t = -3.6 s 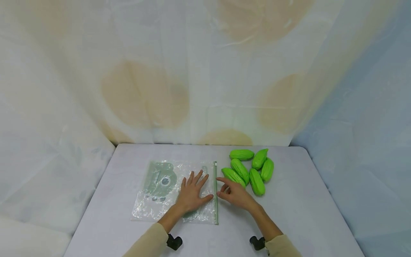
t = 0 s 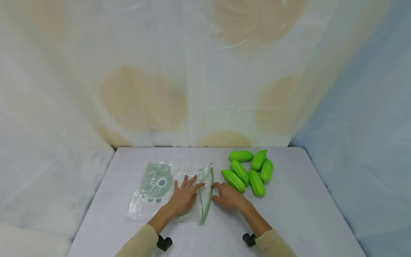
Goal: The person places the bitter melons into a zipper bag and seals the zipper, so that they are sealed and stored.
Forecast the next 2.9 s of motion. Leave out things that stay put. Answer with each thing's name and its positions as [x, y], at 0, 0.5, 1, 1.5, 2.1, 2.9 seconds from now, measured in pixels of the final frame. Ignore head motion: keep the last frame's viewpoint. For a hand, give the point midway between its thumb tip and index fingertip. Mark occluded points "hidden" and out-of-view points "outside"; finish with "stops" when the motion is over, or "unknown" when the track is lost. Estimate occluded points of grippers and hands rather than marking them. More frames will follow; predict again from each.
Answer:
left hand: [201, 188] [203, 190] [198, 188] [195, 185] [186, 185] [194, 182]

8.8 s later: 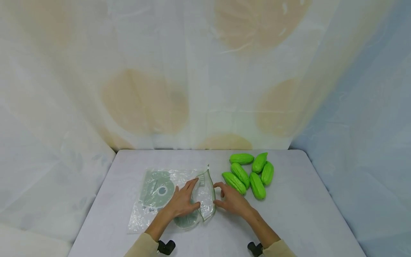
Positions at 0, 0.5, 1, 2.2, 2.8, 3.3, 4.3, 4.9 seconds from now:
right hand: [214, 194] [217, 192] [223, 186] [233, 180] stops

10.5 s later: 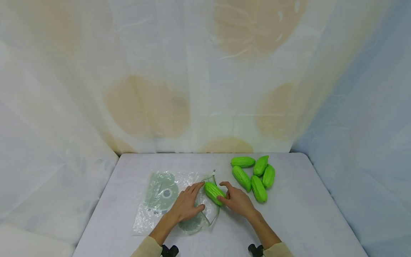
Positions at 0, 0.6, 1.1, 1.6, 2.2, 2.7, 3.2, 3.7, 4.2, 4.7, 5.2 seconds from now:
green bitter melon: [215, 193] [213, 193] [212, 192] [210, 193] [207, 194] [206, 193] [204, 192] stops
right hand: [219, 191] [218, 191] [217, 194] [216, 194] [213, 195] [211, 195] [210, 194] [208, 194] [207, 196] [209, 196] [211, 194]

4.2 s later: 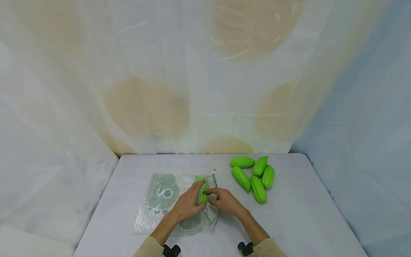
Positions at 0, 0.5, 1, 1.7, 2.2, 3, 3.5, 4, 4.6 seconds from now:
right hand: [207, 196] [209, 195] [211, 193] [215, 192] [220, 190] [235, 185] [246, 185] [255, 185] [259, 187]

